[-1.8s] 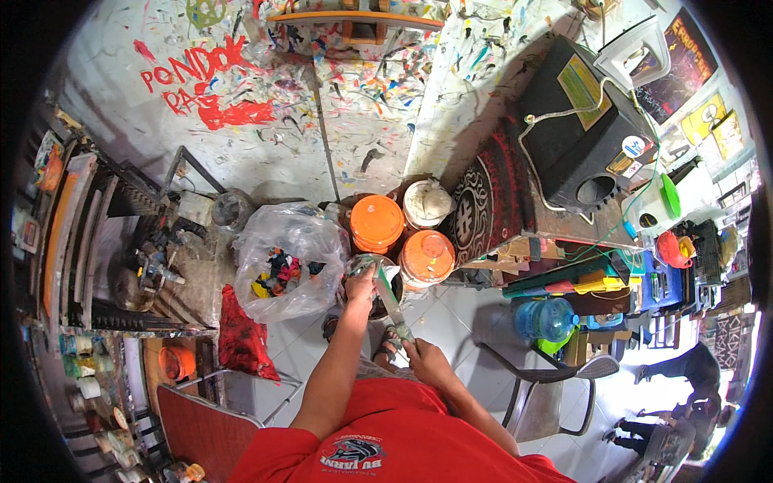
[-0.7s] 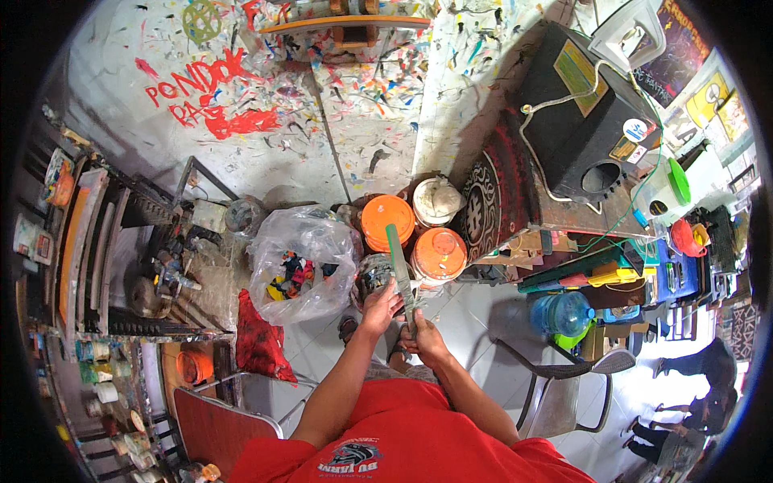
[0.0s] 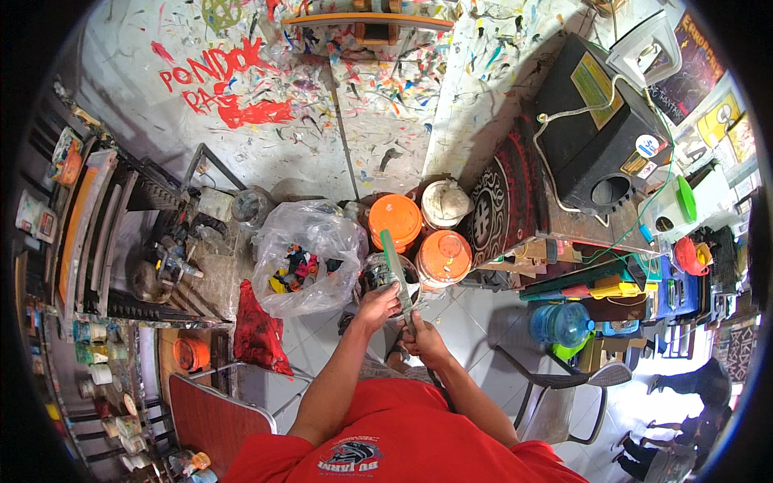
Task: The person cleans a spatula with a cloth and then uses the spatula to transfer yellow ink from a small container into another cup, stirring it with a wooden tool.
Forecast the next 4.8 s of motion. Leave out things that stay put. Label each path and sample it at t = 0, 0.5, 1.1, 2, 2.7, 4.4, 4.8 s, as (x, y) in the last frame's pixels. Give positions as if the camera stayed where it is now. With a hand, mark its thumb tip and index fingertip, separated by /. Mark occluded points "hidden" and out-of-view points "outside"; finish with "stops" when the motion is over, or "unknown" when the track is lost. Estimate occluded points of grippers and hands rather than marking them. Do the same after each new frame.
long metal spatula: (399, 280) (402, 288) (408, 313) (435, 290) (427, 294) (365, 290) (374, 286)
small white cloth: (402, 297) (399, 283) (389, 272) (384, 263) (397, 283) (377, 284) (378, 278)
left hand: (396, 285)/(401, 286) (398, 275)/(399, 278) (393, 264)/(389, 265) (367, 248)/(377, 253) (397, 281)/(402, 275) (378, 279)/(380, 282) (373, 270)/(377, 272)
right hand: (418, 312)/(398, 325) (417, 315)/(404, 332) (425, 341)/(412, 361) (455, 324)/(437, 344) (448, 328)/(430, 342) (386, 314)/(391, 311) (388, 315)/(397, 314)

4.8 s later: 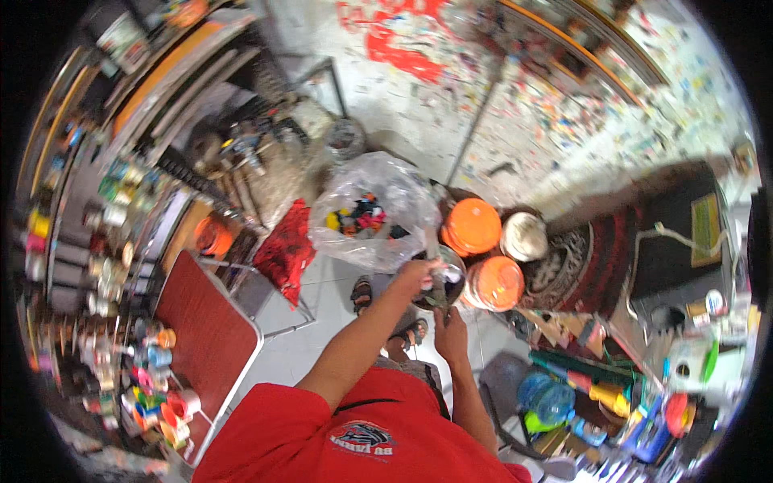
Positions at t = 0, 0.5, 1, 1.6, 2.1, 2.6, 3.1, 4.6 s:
long metal spatula: (437, 278) (444, 302) (481, 333) (472, 295) (414, 289) (343, 353) (248, 375) (228, 311)
left hand: (438, 260)/(438, 263) (444, 251)/(444, 254) (446, 249)/(444, 253) (439, 269)/(435, 264) (350, 343)/(345, 340) (351, 426)/(358, 429) (335, 441)/(343, 442) (266, 461)/(271, 462)
right hand: (436, 311)/(442, 314) (441, 336)/(451, 339) (471, 377)/(477, 381) (481, 348)/(494, 341) (433, 326)/(436, 313) (344, 371)/(348, 359) (278, 407)/(285, 404) (238, 328)/(242, 310)

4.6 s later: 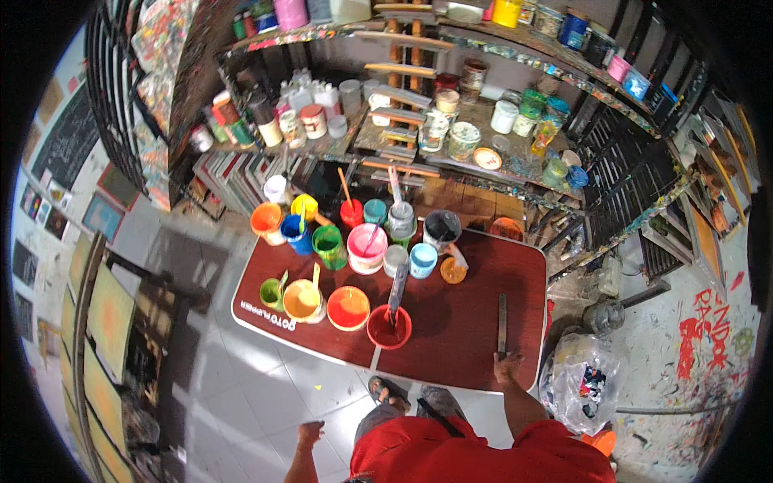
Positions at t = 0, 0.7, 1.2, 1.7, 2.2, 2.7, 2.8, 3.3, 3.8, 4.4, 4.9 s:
small container of yellow ink: (447, 104) (447, 104) (447, 104) (458, 97) (470, 248) (387, 421) (383, 427) (376, 417) (361, 413) (369, 404) (315, 405)
round cream lid: (448, 97) (448, 97) (448, 97) (459, 93) (470, 239) (385, 417) (382, 424) (371, 440) (371, 434) (405, 412) (524, 357)
left hand: (322, 422)/(323, 425) (341, 339)/(346, 345) (347, 332)/(352, 338) (349, 324)/(354, 331) (364, 378)/(372, 381) (344, 396)/(393, 393) (342, 402)/(392, 400) (339, 400)/(378, 392) (324, 403)/(367, 395) (331, 391)/(374, 388) (291, 397)/(327, 391)
right hand: (498, 352)/(516, 348) (460, 131)/(486, 117) (437, 108)/(470, 91) (449, 105)/(482, 91) (458, 262)/(505, 223) (376, 443)/(422, 396) (373, 451)/(417, 403) (377, 456)/(383, 413) (372, 453)/(386, 400) (423, 425)/(418, 378) (535, 360)/(527, 351)

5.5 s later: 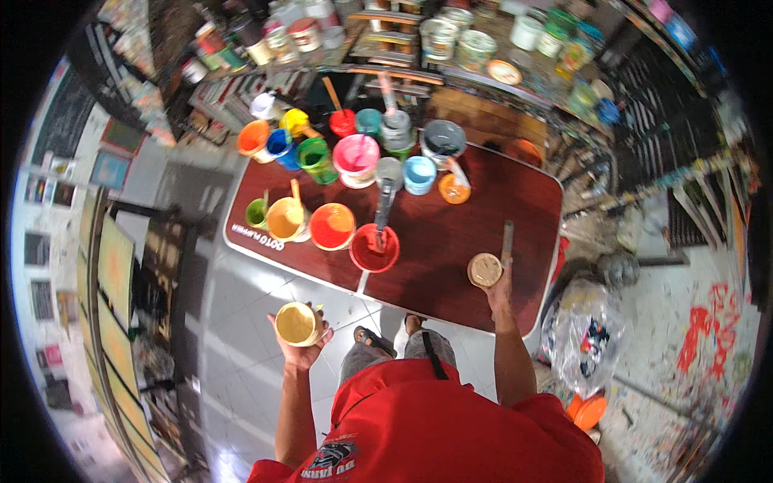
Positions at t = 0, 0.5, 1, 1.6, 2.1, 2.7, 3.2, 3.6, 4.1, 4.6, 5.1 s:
small container of yellow ink: (297, 325) (277, 317) (280, 280) (278, 264) (263, 270) (263, 258) (260, 247) (258, 239) (254, 241) (254, 246) (255, 249)
yellow spatula with wooden-colored handle: (296, 198) (296, 198) (307, 211) (308, 224) (305, 231) (308, 236) (300, 233) (268, 243) (264, 249) (260, 247) (279, 260)
left hand: (268, 318)/(306, 307) (251, 311)/(284, 297) (255, 264)/(286, 252) (258, 249)/(286, 245) (244, 256)/(271, 253) (236, 254)/(264, 244) (234, 243)/(261, 234) (234, 231)/(261, 224) (235, 226)/(258, 225) (235, 232)/(259, 230) (235, 235)/(260, 232)
right hand: (511, 261)/(491, 258) (415, 240)/(423, 219) (314, 202)/(326, 197) (317, 222)/(329, 225) (317, 237)/(330, 248) (323, 260)/(329, 273) (320, 256)/(330, 257) (304, 258)/(301, 246) (312, 265)/(292, 247) (303, 262)/(288, 244) (304, 270)/(313, 269)

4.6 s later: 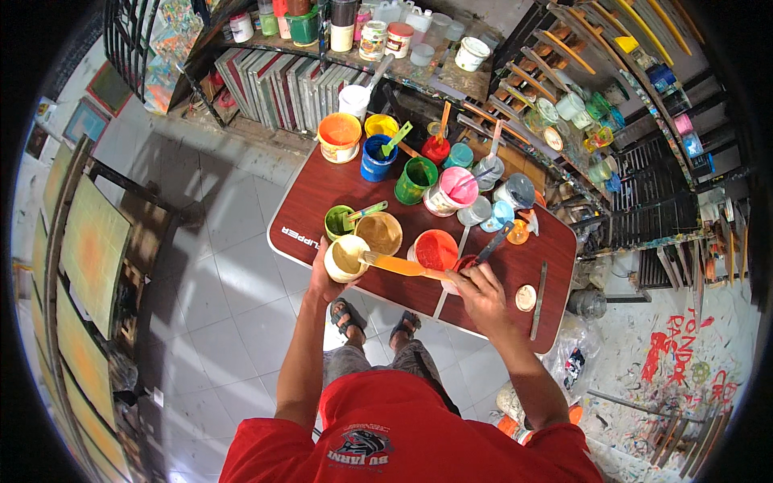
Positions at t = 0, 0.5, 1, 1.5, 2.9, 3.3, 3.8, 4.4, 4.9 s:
small container of yellow ink: (347, 258) (343, 261) (342, 270) (354, 276) (342, 267) (348, 255) (353, 251) (350, 253) (355, 258)
yellow spatula with wooden-colored handle: (402, 267) (401, 281) (402, 235) (395, 234) (395, 257) (408, 262) (391, 264) (404, 275) (399, 264)
left hand: (321, 238)/(356, 241) (315, 241)/(351, 242) (309, 256)/(347, 254) (322, 255)/(363, 257) (308, 249)/(345, 249) (312, 237)/(349, 237) (323, 228)/(360, 233) (329, 229)/(358, 235) (331, 231)/(363, 236)
right hand: (459, 288)/(451, 269) (442, 295)/(439, 293) (433, 246)/(434, 243) (416, 229)/(420, 231) (417, 288)/(412, 288) (435, 291)/(429, 289) (440, 292)/(426, 271) (468, 296)/(447, 274) (459, 284)/(445, 261)

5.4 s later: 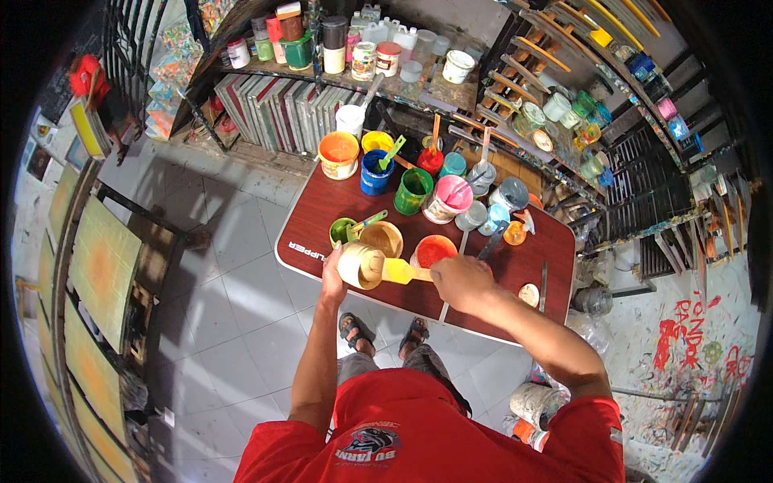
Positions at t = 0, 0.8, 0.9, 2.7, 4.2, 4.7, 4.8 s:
small container of yellow ink: (360, 266) (373, 274) (371, 273) (365, 288) (385, 284) stops
yellow spatula with wooden-colored handle: (400, 272) (388, 266) (378, 272) (376, 291) (399, 299) (407, 291) (407, 290)
left hand: (333, 245)/(354, 242) (350, 253)/(371, 249) (351, 253)/(371, 249) (343, 267)/(365, 265) (368, 260)/(391, 261) stops
right hand: (441, 276)/(443, 274) (420, 288)/(422, 285) (416, 289)/(418, 285) (409, 303)/(410, 300) (425, 320)/(426, 316) (429, 308)/(430, 306) (436, 306)/(438, 304)

